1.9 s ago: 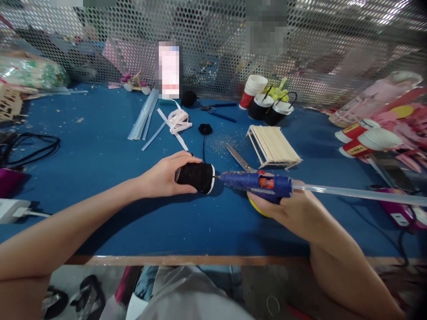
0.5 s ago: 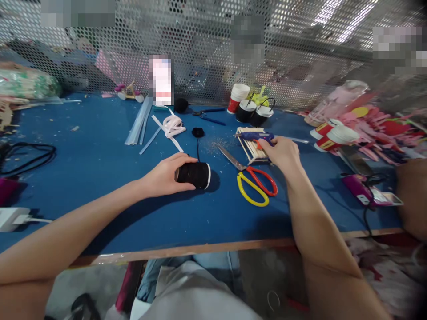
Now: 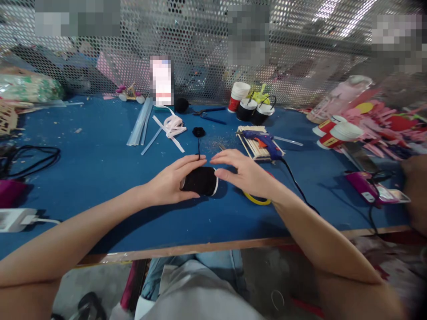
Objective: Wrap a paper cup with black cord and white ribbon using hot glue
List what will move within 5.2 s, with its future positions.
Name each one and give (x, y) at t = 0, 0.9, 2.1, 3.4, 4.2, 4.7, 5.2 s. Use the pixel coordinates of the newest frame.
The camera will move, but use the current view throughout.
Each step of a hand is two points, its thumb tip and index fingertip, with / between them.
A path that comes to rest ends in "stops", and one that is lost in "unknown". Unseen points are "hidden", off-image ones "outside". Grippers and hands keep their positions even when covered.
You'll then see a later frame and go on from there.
paper cup wrapped in black cord: (199, 181) (203, 188) (204, 189) (206, 185) (207, 195) (208, 199) (198, 172)
left hand: (198, 195)/(208, 162) (203, 202)/(207, 174) (201, 203)/(211, 178) (202, 200)/(212, 174) (207, 212)/(214, 180) (209, 217)/(216, 184) (201, 186)/(199, 159)
right hand: (214, 172)/(210, 167) (220, 162)/(224, 165) (214, 167)/(216, 172) (216, 166)/(221, 170) (210, 168)/(216, 170) (215, 157)/(218, 164) (266, 143)/(268, 148)

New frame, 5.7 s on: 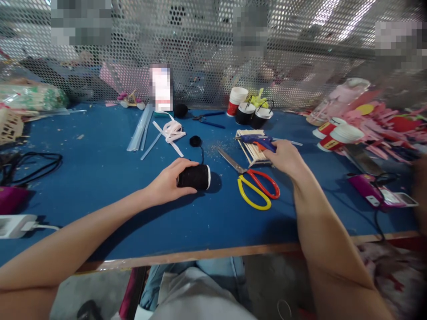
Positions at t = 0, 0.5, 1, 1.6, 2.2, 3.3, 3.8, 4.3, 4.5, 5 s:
blue hot glue gun: (260, 141) (264, 135) (248, 161) (246, 173) (246, 175) (245, 175) (246, 175) (247, 170) stops
right hand: (264, 151)/(265, 153) (260, 152)/(264, 150) (238, 176)/(247, 182) (243, 179)/(241, 186) (242, 179)/(238, 184) (243, 180)/(242, 185) (243, 179)/(240, 184) (245, 174)/(242, 180) (244, 175)/(241, 181) (244, 178)/(240, 181)

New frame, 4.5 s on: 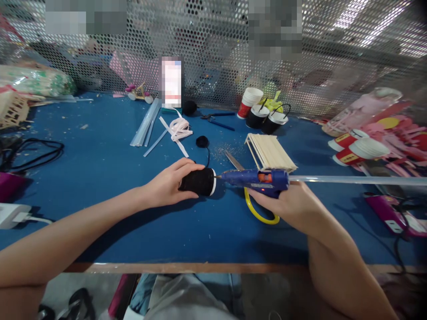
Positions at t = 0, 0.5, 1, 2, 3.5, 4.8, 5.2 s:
paper cup wrapped in black cord: (198, 181) (198, 181) (197, 178) hidden (196, 172) (205, 195) (205, 193)
blue hot glue gun: (260, 180) (259, 182) (256, 188) (252, 190) (287, 142) (283, 157) (283, 157)
right hand: (255, 186)/(250, 191) (255, 189)/(249, 191) (256, 191)/(248, 195) (251, 194)/(246, 198) (279, 151)/(282, 159) (211, 188)/(217, 190) (228, 170)/(228, 169)

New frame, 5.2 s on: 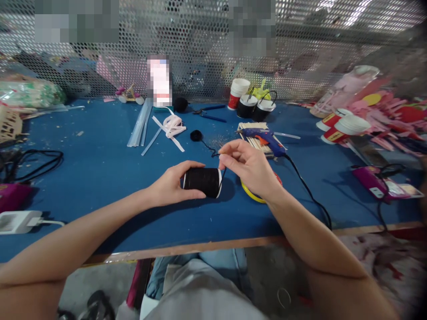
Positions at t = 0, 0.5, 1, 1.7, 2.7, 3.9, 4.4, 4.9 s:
paper cup wrapped in black cord: (202, 181) (204, 186) (205, 186) (205, 183) (202, 182) (206, 195) (205, 195) (195, 173)
left hand: (205, 195)/(204, 168) (206, 201)/(208, 172) (206, 204)/(210, 172) (205, 204)/(210, 169) (205, 190)/(205, 170) (206, 209)/(215, 180) (206, 207)/(214, 179) (196, 183)/(202, 161)
right hand: (219, 156)/(220, 156) (217, 160)/(218, 157) (216, 162)/(216, 164) (222, 161)/(214, 169) (220, 168)/(206, 165) (217, 169)/(203, 171) (218, 162)/(209, 161) (267, 145)/(269, 144)

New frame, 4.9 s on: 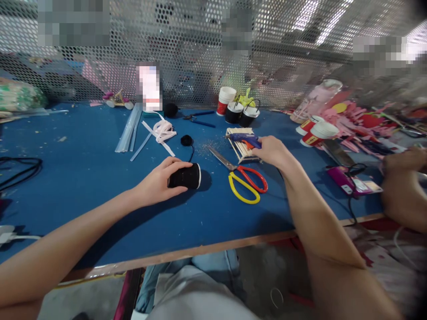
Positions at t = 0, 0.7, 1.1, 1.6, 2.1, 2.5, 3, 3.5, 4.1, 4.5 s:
blue hot glue gun: (249, 140) (244, 134) (235, 160) (233, 171) (233, 177) (233, 177) (235, 174) (236, 171) (235, 168) (232, 165)
right hand: (252, 149)/(255, 148) (240, 151)/(244, 151) (224, 173)/(226, 177) (229, 182)/(224, 183) (231, 183)/(227, 187) (233, 179)/(230, 188) (235, 179)/(227, 185) (239, 177)/(227, 181) (232, 178)/(228, 178) (228, 172)/(228, 177)

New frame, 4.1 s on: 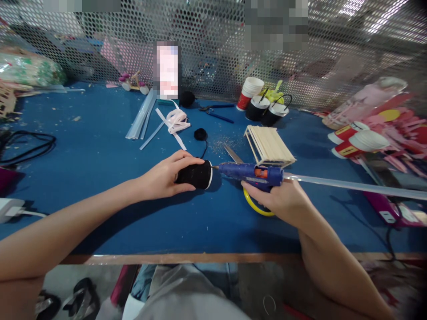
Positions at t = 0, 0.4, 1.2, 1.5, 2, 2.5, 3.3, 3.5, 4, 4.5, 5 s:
blue hot glue gun: (256, 174) (252, 170) (254, 172) (256, 176) (257, 181) (254, 187) (251, 169) (248, 168) (255, 175) (255, 186) (272, 162)
right hand: (249, 184)/(243, 183) (246, 177)/(244, 182) (248, 179)/(245, 184) (252, 184)/(245, 185) (268, 189)/(245, 190) (266, 195)/(247, 195) (247, 175)/(243, 179) (243, 176)/(240, 180) (253, 183)/(245, 184) (268, 194)/(242, 194) (256, 173)/(260, 177)

